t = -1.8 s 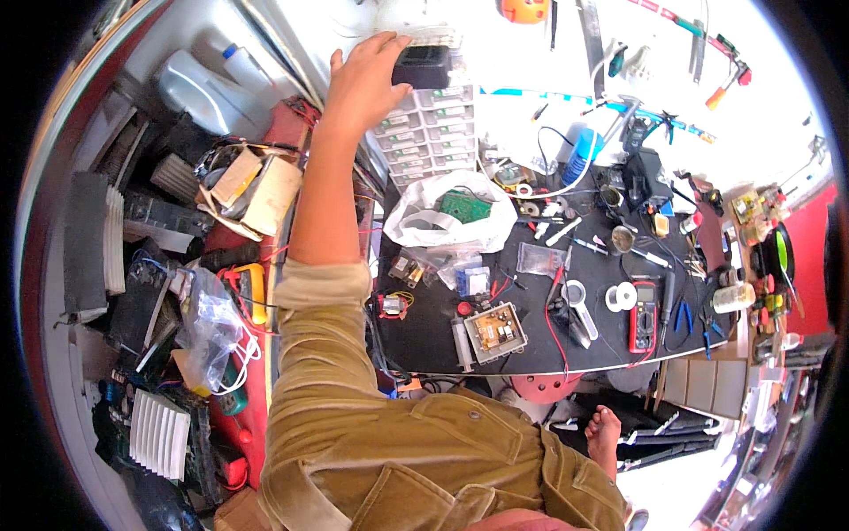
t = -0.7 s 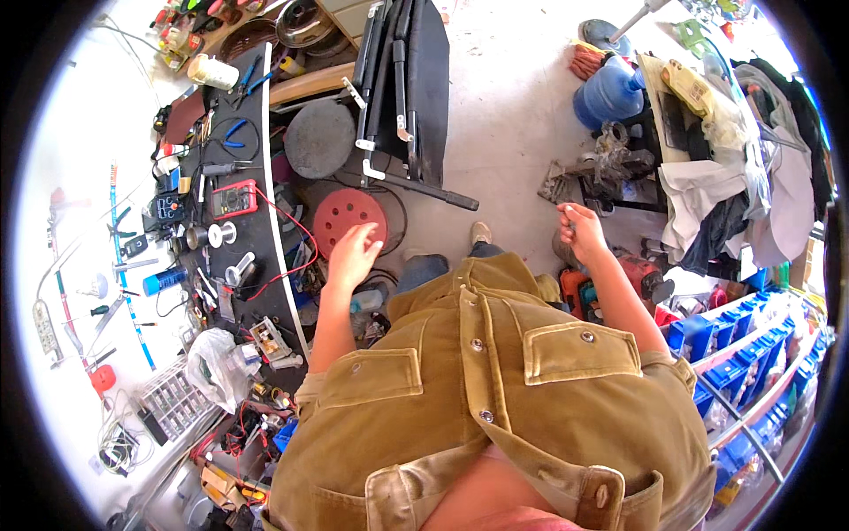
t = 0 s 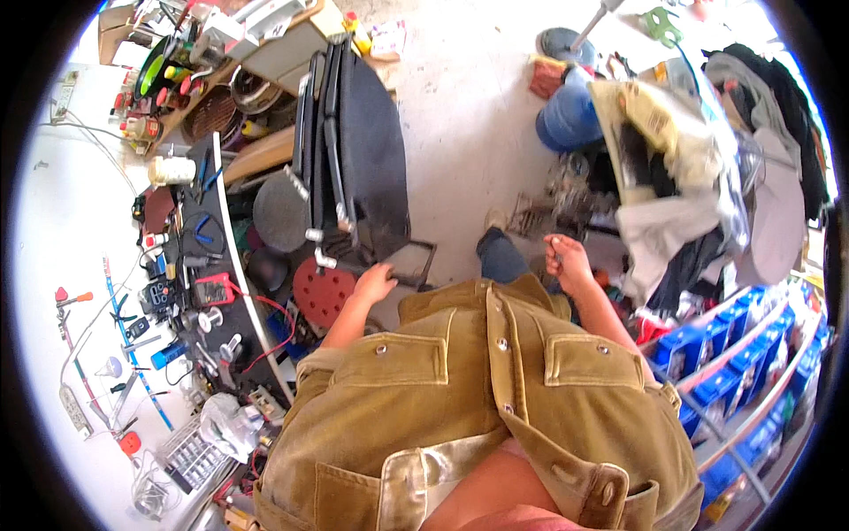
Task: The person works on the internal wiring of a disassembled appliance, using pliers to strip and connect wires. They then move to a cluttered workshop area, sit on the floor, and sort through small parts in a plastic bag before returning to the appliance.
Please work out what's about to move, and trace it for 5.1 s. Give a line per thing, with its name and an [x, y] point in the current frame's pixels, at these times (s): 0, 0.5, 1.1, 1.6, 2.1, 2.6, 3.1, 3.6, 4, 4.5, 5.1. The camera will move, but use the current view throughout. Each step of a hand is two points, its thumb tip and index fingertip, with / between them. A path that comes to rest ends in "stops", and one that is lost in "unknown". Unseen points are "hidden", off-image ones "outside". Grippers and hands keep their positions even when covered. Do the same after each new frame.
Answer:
small metal part: [553, 252] [564, 116] outside outside outside outside outside outside hidden hidden hidden
left hand: [396, 283]/[393, 267] [382, 235]/[375, 226] outside outside outside outside outside outside outside [736, 10]/[735, 11] [755, 43]/[754, 45]
right hand: [553, 239]/[547, 240] [562, 108]/[555, 110] outside outside outside outside outside outside unknown

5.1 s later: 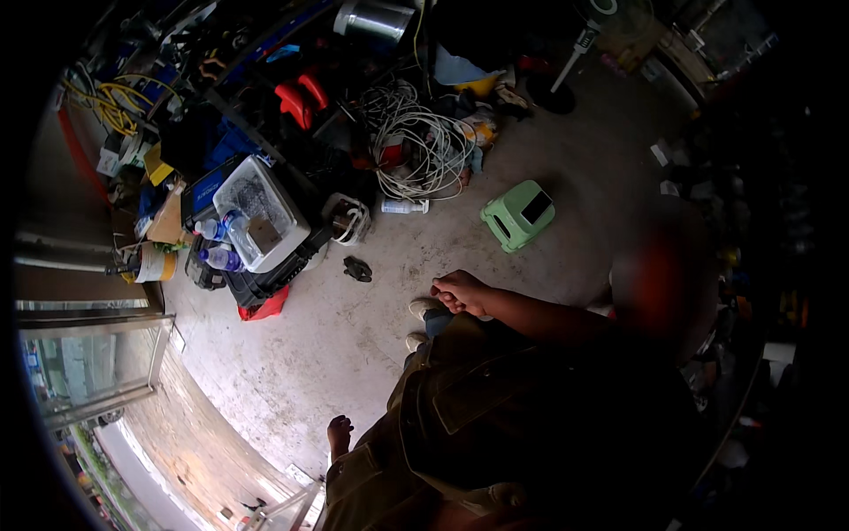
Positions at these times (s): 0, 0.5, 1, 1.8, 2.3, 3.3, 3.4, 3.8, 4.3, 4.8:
left hand: [348, 418]/[345, 414] [378, 327]/[374, 325] [431, 363]/[422, 363] [411, 409]/[408, 408] [384, 418]/[382, 417] [319, 476]/[325, 475] [287, 487]/[292, 486] [234, 490]/[238, 490] [236, 507]/[241, 507] [214, 503]/[217, 503]
right hand: [434, 283]/[435, 297] [542, 288]/[533, 293] [546, 209]/[541, 216] [429, 259]/[431, 267] [367, 262]/[373, 270] [186, 386]/[191, 387] [182, 364]/[185, 364] [158, 383]/[162, 385] [149, 452]/[151, 452] [149, 455]/[151, 455]

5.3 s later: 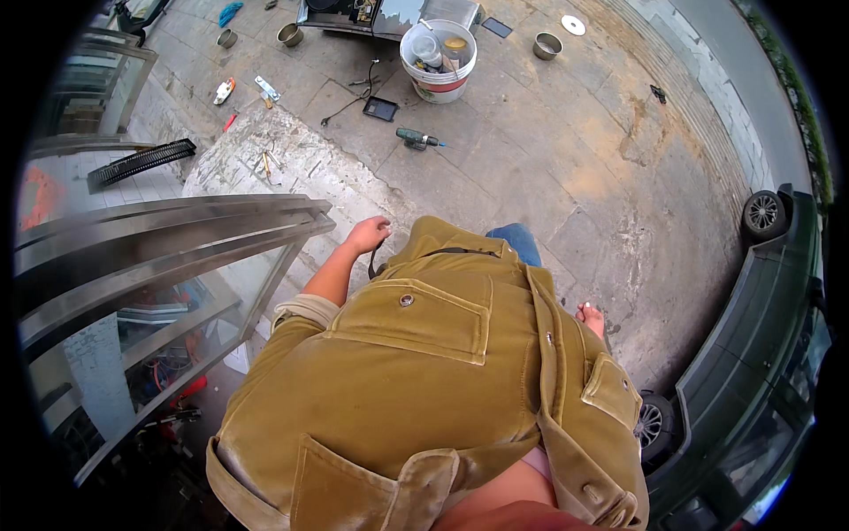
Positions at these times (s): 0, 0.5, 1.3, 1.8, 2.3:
left hand: [385, 236]/[383, 227] [455, 133]/[449, 137] outside outside outside
right hand: [585, 301]/[579, 307] [663, 64]/[660, 69] outside outside outside

